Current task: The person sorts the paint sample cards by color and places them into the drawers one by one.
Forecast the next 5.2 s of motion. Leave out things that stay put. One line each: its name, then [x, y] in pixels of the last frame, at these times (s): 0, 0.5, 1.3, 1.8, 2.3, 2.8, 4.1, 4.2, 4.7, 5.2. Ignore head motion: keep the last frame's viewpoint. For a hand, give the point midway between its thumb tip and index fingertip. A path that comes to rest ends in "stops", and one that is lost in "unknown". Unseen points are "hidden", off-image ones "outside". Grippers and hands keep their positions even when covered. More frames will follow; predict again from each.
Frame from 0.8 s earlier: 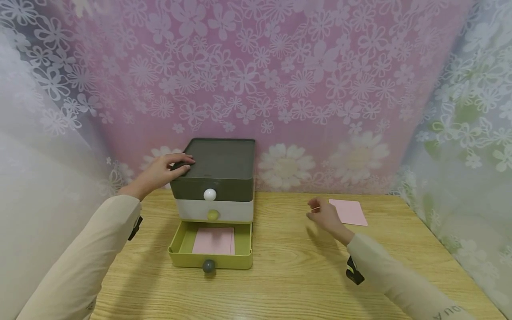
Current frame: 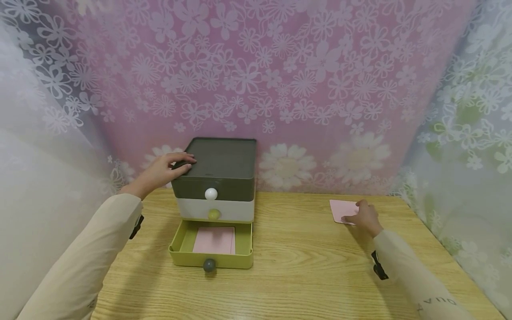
pink paint sample card: [346, 211] [345, 210] [348, 209] [345, 209] [317, 212] [279, 236] [214, 238] stops
right hand: [354, 211] [352, 215] [356, 215] [357, 210] [332, 211] [294, 232] [232, 237] [230, 237] stops

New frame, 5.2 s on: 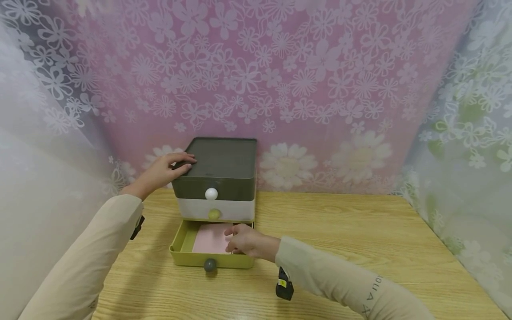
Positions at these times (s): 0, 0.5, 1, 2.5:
right hand: [230, 241] [229, 231] [216, 253] unknown

